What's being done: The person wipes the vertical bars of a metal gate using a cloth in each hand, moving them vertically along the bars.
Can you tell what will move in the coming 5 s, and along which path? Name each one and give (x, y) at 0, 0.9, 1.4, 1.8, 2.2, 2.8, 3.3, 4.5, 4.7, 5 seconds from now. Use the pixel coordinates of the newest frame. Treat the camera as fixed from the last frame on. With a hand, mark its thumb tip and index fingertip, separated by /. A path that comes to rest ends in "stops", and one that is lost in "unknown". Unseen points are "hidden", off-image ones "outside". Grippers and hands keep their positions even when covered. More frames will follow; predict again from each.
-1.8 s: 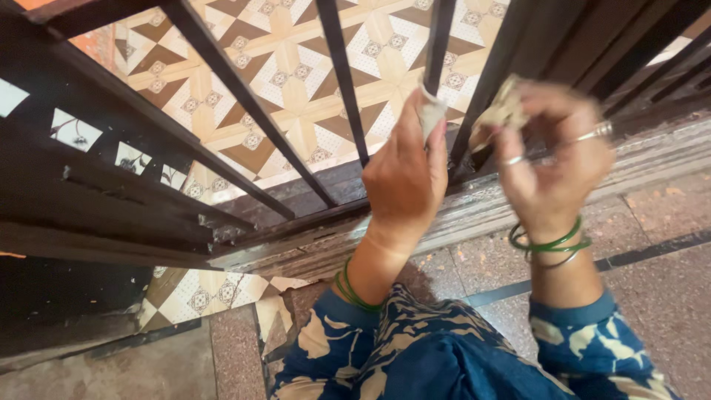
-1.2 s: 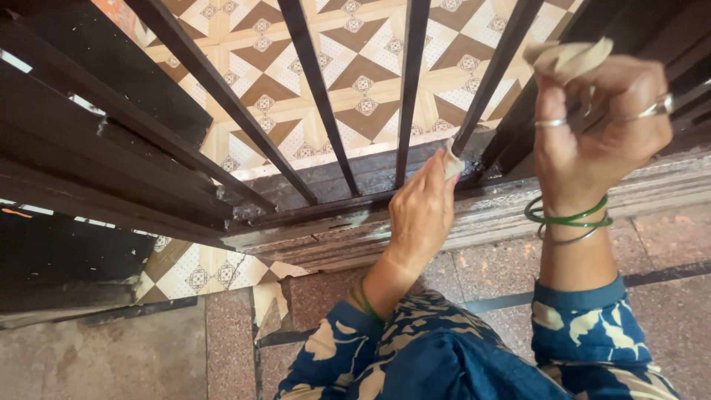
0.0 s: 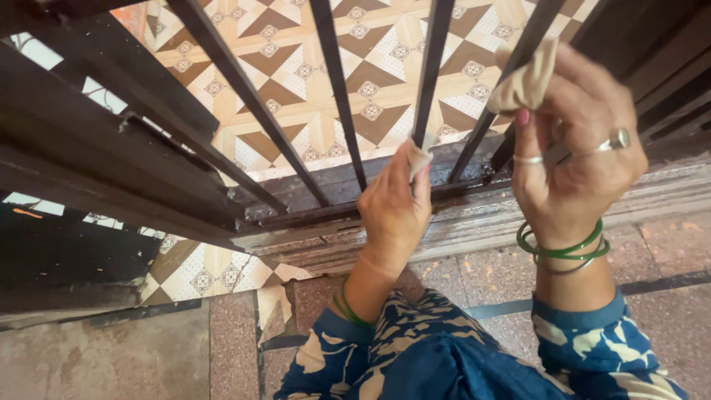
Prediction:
small off-white cloth: (418, 159) (345, 116) (362, 155) (367, 183) (350, 199) (280, 122) (319, 175) (180, 116) (223, 146) (259, 181)
crumpled beige cloth: (526, 82) (467, 149) (456, 179) (456, 50) (420, 109) (407, 185) (362, 141) (360, 192) (354, 204) (286, 154)
left hand: (428, 162)/(411, 140) (352, 125)/(322, 97) (371, 165)/(345, 144) (371, 189)/(354, 174) (358, 202)/(344, 183) (293, 128)/(255, 105) (325, 182)/(306, 171) (205, 128)/(154, 111) (237, 157)/(201, 147) (270, 189)/(242, 179)
right hand: (527, 98)/(530, 83) (461, 160)/(465, 155) (455, 181)/(461, 178) (447, 79)/(442, 64) (414, 117)/(418, 123) (410, 196)/(410, 193) (359, 148)/(355, 143) (368, 206)/(362, 197) (356, 214)/(358, 209) (301, 166)/(281, 157)

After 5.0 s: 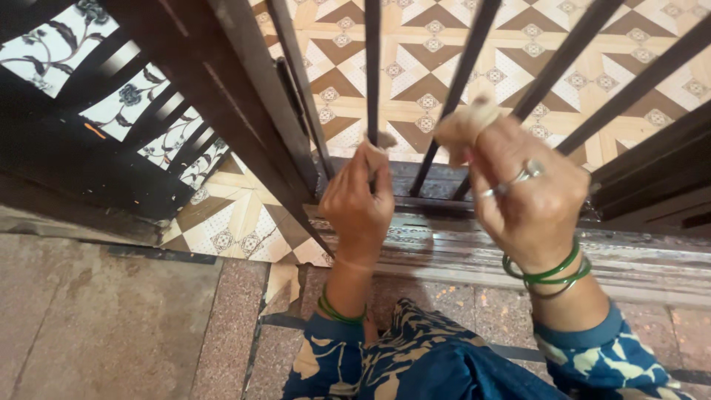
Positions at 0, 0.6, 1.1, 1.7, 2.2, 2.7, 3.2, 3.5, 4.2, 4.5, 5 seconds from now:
small off-white cloth: (377, 150) (365, 186) (310, 86) (327, 150) (328, 186) (377, 102) (378, 151) (376, 181) (374, 189) (389, 201) (431, 166)
crumpled beige cloth: (468, 124) (436, 130) (421, 169) (392, 149) (367, 132) (411, 137) (459, 143) (427, 157) (505, 138) (487, 159) (497, 191)
left hand: (383, 161)/(363, 144) (369, 186)/(359, 167) (329, 92)/(285, 64) (338, 159)/(315, 148) (333, 194)/(326, 183) (386, 112)/(348, 78) (389, 156)/(371, 137) (379, 185)/(367, 165) (381, 190)/(376, 175) (400, 190)/(384, 173) (437, 165)/(422, 147)
right hand: (475, 140)/(465, 126) (425, 137)/(430, 137) (419, 183)/(421, 177) (391, 160)/(394, 160) (363, 138)/(369, 133) (387, 206)/(388, 202) (452, 160)/(453, 140) (437, 179)/(416, 153) (496, 154)/(493, 131) (484, 181)/(475, 153) (493, 208)/(491, 193)

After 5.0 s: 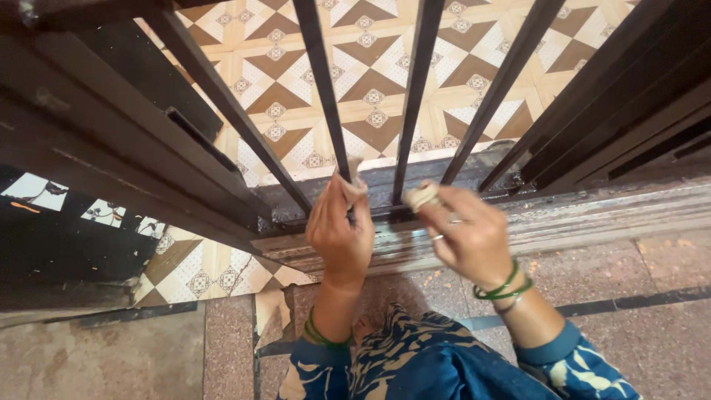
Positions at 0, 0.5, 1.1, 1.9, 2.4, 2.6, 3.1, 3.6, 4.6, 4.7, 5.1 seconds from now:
small off-white cloth: (354, 186) (353, 209) (480, 124) (448, 187) (443, 186) (445, 187) (441, 198) (584, 236) outside outside (663, 156)
crumpled beige cloth: (422, 197) (459, 159) (513, 148) (590, 132) (542, 171) (560, 181) outside outside outside outside outside
left hand: (361, 182)/(340, 170) (356, 208)/(351, 196) (486, 129)/(462, 89) (453, 189)/(440, 176) (449, 186)/(441, 181) (452, 187)/(441, 180) (447, 190)/(434, 181) (583, 222)/(564, 195) outside outside (656, 159)/(650, 133)
right hand: (423, 214)/(415, 201) (457, 174)/(450, 157) (460, 225)/(460, 209) (577, 152)/(589, 124) (541, 188)/(538, 170) (563, 194)/(558, 183) outside (707, 134)/outside outside outside outside

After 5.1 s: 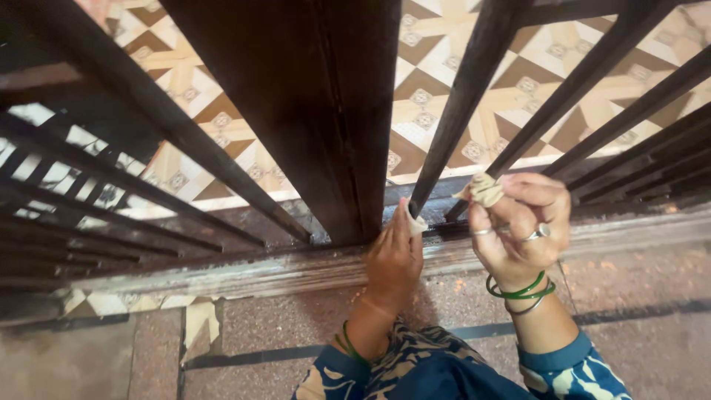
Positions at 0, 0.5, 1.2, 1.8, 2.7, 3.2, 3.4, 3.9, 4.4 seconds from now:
small off-white cloth: (416, 221) (414, 224) (456, 247) (517, 163) (469, 212) (469, 217) (493, 241) (602, 139) (533, 192)
crumpled beige cloth: (482, 190) (521, 200) (520, 198) outside (610, 199) outside (692, 164) (654, 197) outside
left hand: (415, 223)/(401, 199) (416, 231)/(400, 201) (459, 245)/(433, 213) (508, 170)/(494, 136) (470, 216)/(455, 194) (470, 220)/(458, 195) (494, 232)/(477, 203) (597, 149)/(591, 115) (537, 197)/(524, 176)
right hand: (474, 196)/(486, 193) (512, 206)/(518, 198) (518, 210)/(530, 206) outside (608, 204)/(612, 196) outside (678, 169)/(691, 167) (656, 206)/(667, 196) outside

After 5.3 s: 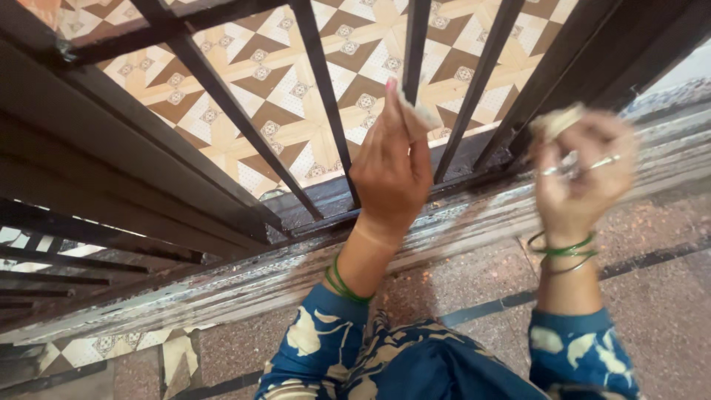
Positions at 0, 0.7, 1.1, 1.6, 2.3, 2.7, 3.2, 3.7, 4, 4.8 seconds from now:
small off-white cloth: (419, 117) (406, 173) (383, 207) (350, 151) (357, 194) (311, 240) (286, 168) (310, 203) (313, 212) (357, 179)
crumpled beige cloth: (557, 122) (581, 75) (518, 146) (572, 90) (501, 134) (495, 154) (479, 88) (445, 162) (434, 179) (402, 144)
left hand: (420, 120)/(395, 86) (408, 181)/(389, 155) (376, 175)/(353, 161) (356, 159)/(326, 134) (362, 199)/(345, 182) (318, 207)/(286, 196) (292, 172)/(272, 155) (315, 205)/(295, 190) (316, 220)/(299, 198) (360, 180)/(336, 153)
right hand: (548, 126)/(552, 125) (571, 94)/(565, 86) (514, 159)/(518, 156) (557, 98)/(558, 89) (490, 142)/(493, 134) (490, 157)/(491, 160) (460, 92)/(465, 81) (439, 171)/(440, 163) (432, 192)/(433, 182) (395, 152)/(393, 140)

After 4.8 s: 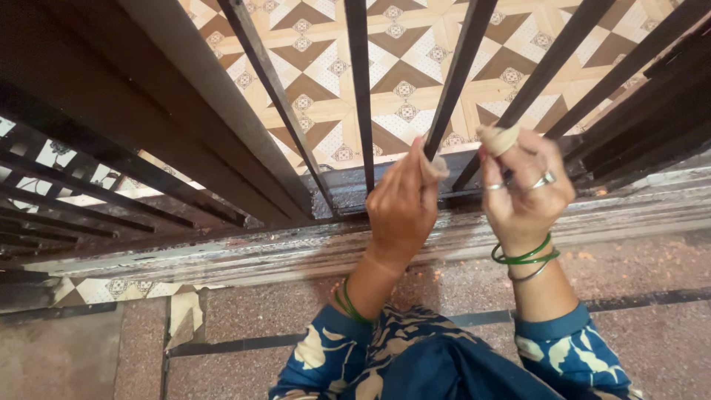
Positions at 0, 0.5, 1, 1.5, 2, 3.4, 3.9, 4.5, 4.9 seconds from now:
small off-white cloth: (433, 168) (422, 189) (349, 165) (373, 159) (366, 201) (334, 232) (363, 206) (396, 191) (394, 190)
crumpled beige cloth: (498, 138) (458, 186) (484, 128) (423, 164) (409, 207) (401, 210) (410, 194) (451, 195) (433, 199)
left hand: (434, 169)/(417, 137) (422, 194)/(409, 165) (358, 167)/(368, 154) (375, 169)/(349, 136) (368, 214)/(354, 186) (340, 243)/(325, 216) (357, 217)/(353, 191) (395, 215)/(397, 183) (400, 213)/(397, 185)
right hand: (484, 145)/(491, 132) (456, 198)/(456, 187) (468, 138)/(469, 127) (431, 178)/(415, 161) (414, 218)/(410, 209) (401, 221)/(394, 215) (414, 215)/(401, 194) (461, 218)/(443, 198) (438, 220)/(432, 211)

